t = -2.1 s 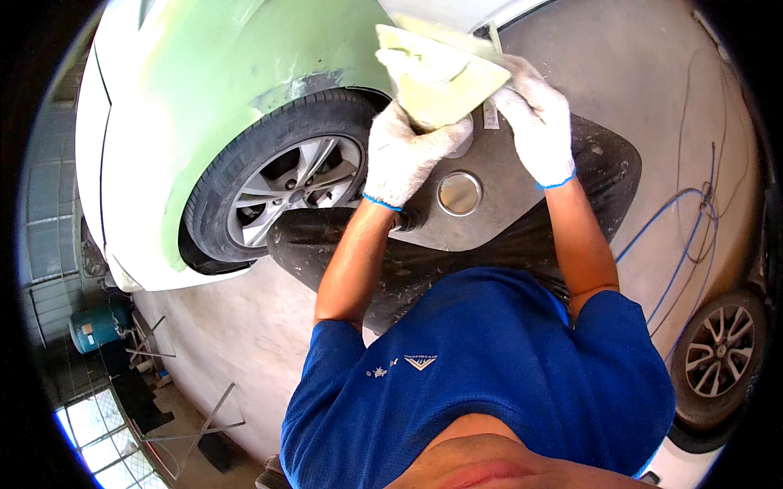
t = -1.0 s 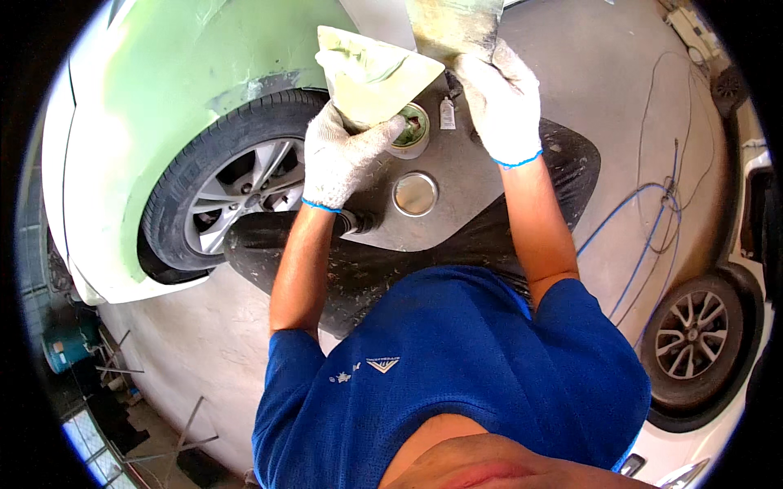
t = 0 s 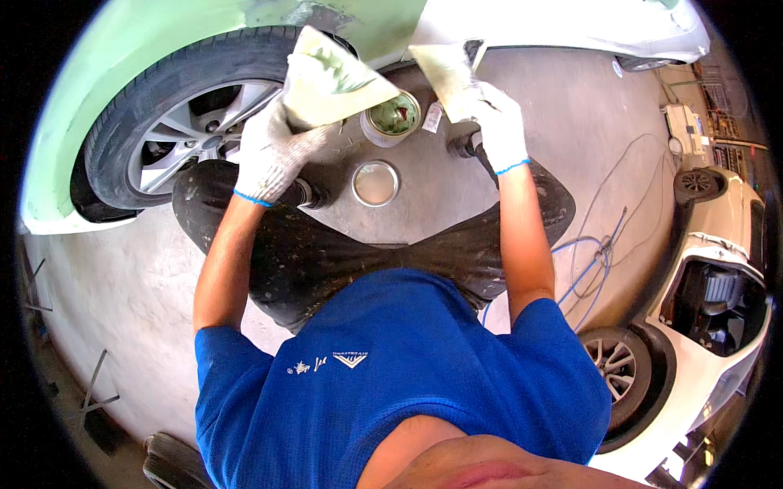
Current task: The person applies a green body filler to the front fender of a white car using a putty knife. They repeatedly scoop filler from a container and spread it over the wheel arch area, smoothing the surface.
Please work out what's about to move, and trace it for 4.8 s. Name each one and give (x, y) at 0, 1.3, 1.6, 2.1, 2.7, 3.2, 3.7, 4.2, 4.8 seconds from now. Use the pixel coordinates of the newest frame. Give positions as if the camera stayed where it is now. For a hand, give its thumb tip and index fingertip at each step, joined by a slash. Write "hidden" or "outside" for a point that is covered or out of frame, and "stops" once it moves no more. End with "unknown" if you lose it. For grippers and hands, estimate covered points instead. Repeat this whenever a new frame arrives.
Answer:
triangular putty knife with green filler: (330, 86) (329, 148) (336, 135) (334, 124) (395, 76) (381, 51) (534, 115) (518, 136) (531, 134)
flat rectangular metal scraper: (448, 78) (385, 120) (400, 113) (422, 96) (487, 71) (487, 63) (449, 180) (470, 146) (495, 161)
left hand: (335, 127)/(312, 101) (330, 173)/(306, 160) (335, 165)/(314, 148) (336, 157)/(315, 142) (394, 120)/(379, 99) (401, 99)/(384, 76) (519, 160)/(522, 144) (331, 49)/(387, 24) (357, 49)/(391, 51)
right hand: (469, 103)/(462, 88) (390, 124)/(391, 122) (414, 117)/(414, 113) (443, 105)/(437, 97) (529, 120)/(524, 99) (525, 105)/(523, 82) (490, 192)/(483, 165) (497, 165)/(491, 146) (511, 176)/(504, 160)

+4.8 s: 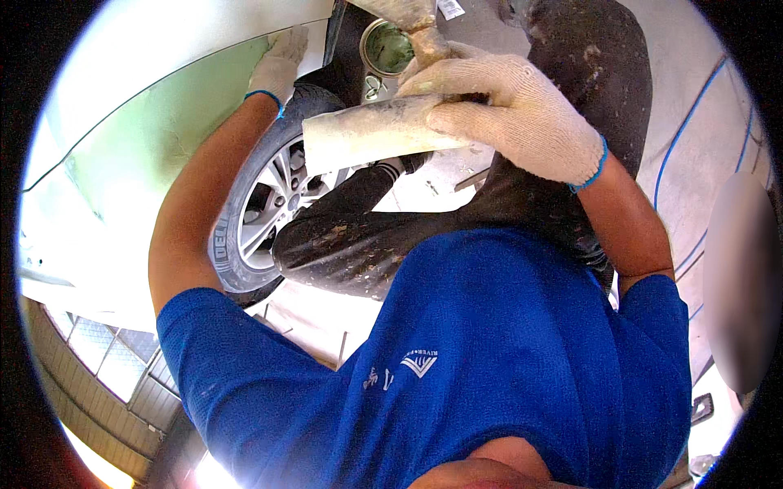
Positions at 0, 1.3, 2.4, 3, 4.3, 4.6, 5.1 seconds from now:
triangular putty knife with green filler: (410, 15) (243, 99) (261, 144) (215, 163) (287, 160) (276, 176) (273, 147)
flat rectangular metal scraper: (382, 132) (375, 220) (205, 88) (218, 55) (281, 144) (284, 148) (261, 71)
left hand: (282, 74)/(305, 37) (321, 189)/(317, 139) (312, 195)/(300, 155) (271, 196)/(270, 166) (325, 199)/(300, 165) (322, 209)/(298, 177) (319, 182)/(300, 155)
right hand: (436, 112)/(409, 98) (405, 196)/(385, 180) (264, 111)/(236, 88) (279, 75)/(248, 56) (312, 171)/(287, 164) (324, 159)/(299, 167) (316, 69)/(285, 44)

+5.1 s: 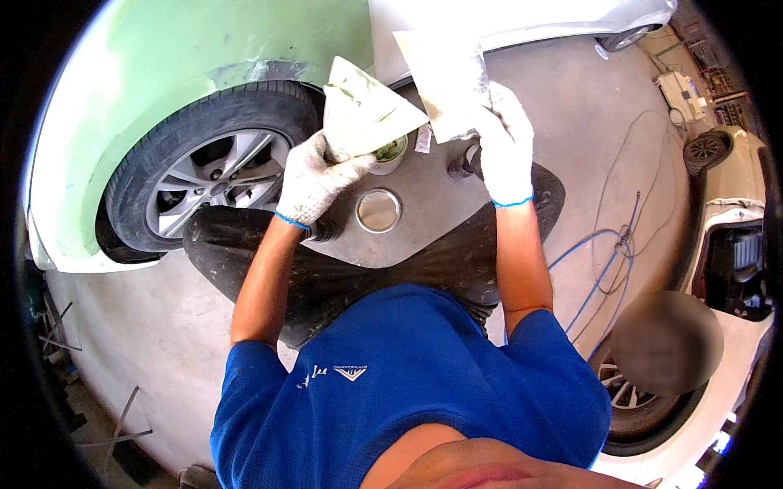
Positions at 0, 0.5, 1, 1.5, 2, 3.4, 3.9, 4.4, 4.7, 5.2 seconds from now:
triangular putty knife with green filler: (363, 112) (373, 93) (351, 98) (305, 155) (304, 166) (308, 166) (315, 161) (316, 152) (318, 149) (326, 132)
flat rectangular metal scraper: (445, 81) (421, 58) (415, 101) (403, 127) (384, 141) (379, 145) (385, 152) (393, 129) (403, 110) (396, 100)
left hand: (373, 161)/(358, 136) (377, 141)/(364, 120) (359, 149)/(347, 138) (310, 184)/(295, 181) (312, 191)/(294, 193) (315, 191)/(299, 193) (317, 188)/(300, 189) (319, 184)/(304, 183) (319, 184)/(303, 182) (317, 171)/(299, 165)
right hand: (473, 111)/(472, 88) (455, 104)/(455, 80) (434, 107)/(425, 91) (413, 125)/(415, 122) (380, 129)/(392, 139) (386, 140)/(387, 140) (398, 160)/(394, 156) (412, 131)/(407, 126) (429, 114)/(424, 107) (426, 106)/(421, 98)

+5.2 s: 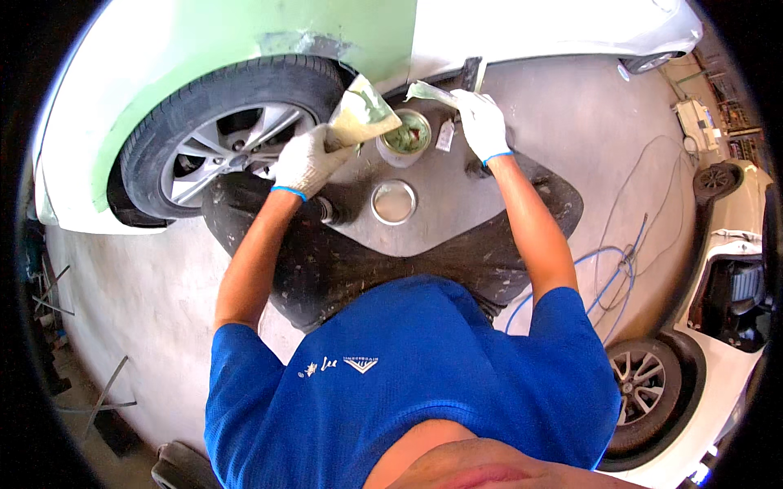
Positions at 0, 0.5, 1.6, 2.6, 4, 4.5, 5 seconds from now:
triangular putty knife with green filler: (361, 115) (341, 125) (344, 124) (369, 67) (377, 43) (375, 35) (356, 29)
flat rectangular metal scraper: (432, 93) (409, 138) (411, 120) (432, 56) outside (445, 15) (437, 45)
left hand: (348, 152)/(329, 145) (335, 159)/(316, 154) (338, 156)/(319, 153) (375, 120)/(365, 102) (410, 109)/(399, 77) (406, 108)/(394, 84) (387, 90)/(378, 84)
right hand: (461, 102)/(456, 93) (418, 131)/(420, 132) (428, 120)/(425, 118) (483, 99)/(473, 75) (489, 55)/(482, 31) (486, 53)/(478, 24) (471, 68)/(465, 44)

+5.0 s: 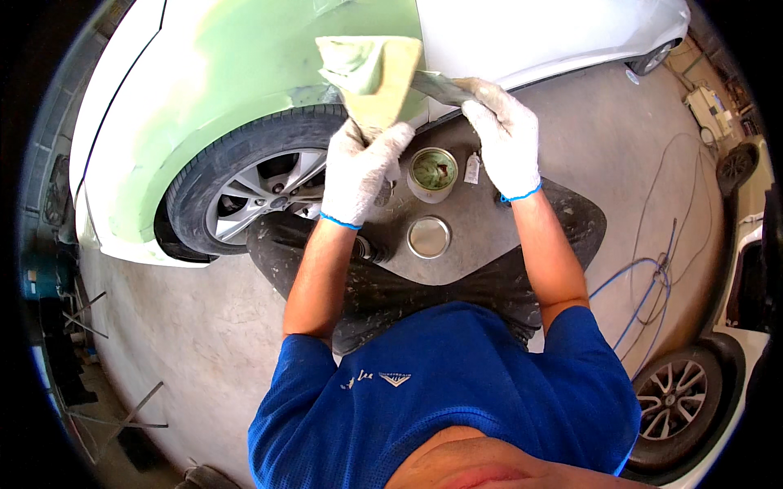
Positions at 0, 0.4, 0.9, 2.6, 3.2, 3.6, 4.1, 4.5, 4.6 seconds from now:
triangular putty knife with green filler: (372, 81) (387, 95) (368, 108) (423, 99) (415, 101) (422, 104) (440, 117) (451, 120) (465, 146)
flat rectangular metal scraper: (440, 87) (425, 64) (505, 100) (504, 111) (509, 112) (498, 118) (487, 98) (501, 87) (499, 89)
left hand: (403, 131)/(397, 126) (416, 143)/(402, 135) (394, 156)/(382, 149) (434, 150)/(427, 126) (431, 148)/(425, 136) (433, 150)/(428, 131) (444, 166)/(434, 142) (451, 176)/(440, 142) (462, 196)/(449, 162)
right hand: (471, 103)/(464, 82) (467, 103)/(458, 80) (502, 95)/(482, 94) (484, 100)/(466, 121) (485, 107)/(464, 120) (483, 102)/(460, 112) (473, 108)/(452, 110) (483, 112)/(462, 102) (474, 119)/(462, 100)

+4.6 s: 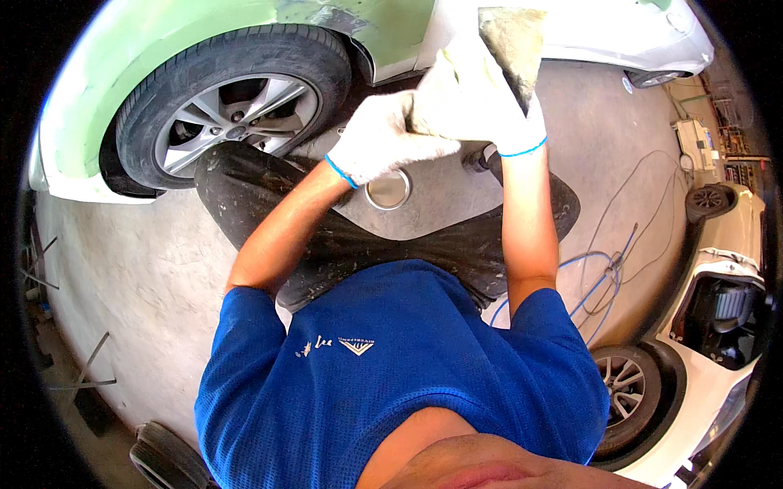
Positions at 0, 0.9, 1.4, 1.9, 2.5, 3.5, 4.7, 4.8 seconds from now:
triangular putty knife with green filler: (465, 98) (472, 95) (481, 133) (410, 60) (394, 58) (409, 61) (388, 54) (373, 49)
flat rectangular metal scraper: (514, 51) (495, 54) (494, 48) (485, 54) (482, 53) (490, 59) (459, 77) (460, 70)
left hand: (451, 150)/(442, 111) (461, 147)/(453, 115) (463, 181)/(457, 144) (419, 120)/(409, 95) (401, 110)/(392, 94) (409, 111)/(396, 97) (398, 101)/(387, 92) (392, 100)/(380, 94)
right hand: (478, 74)/(470, 51) (464, 80)/(456, 58) (489, 72)/(463, 59) (513, 61)/(505, 53) (511, 66)/(520, 49) (509, 75)/(526, 54) (487, 85)/(484, 63) (490, 85)/(489, 65)

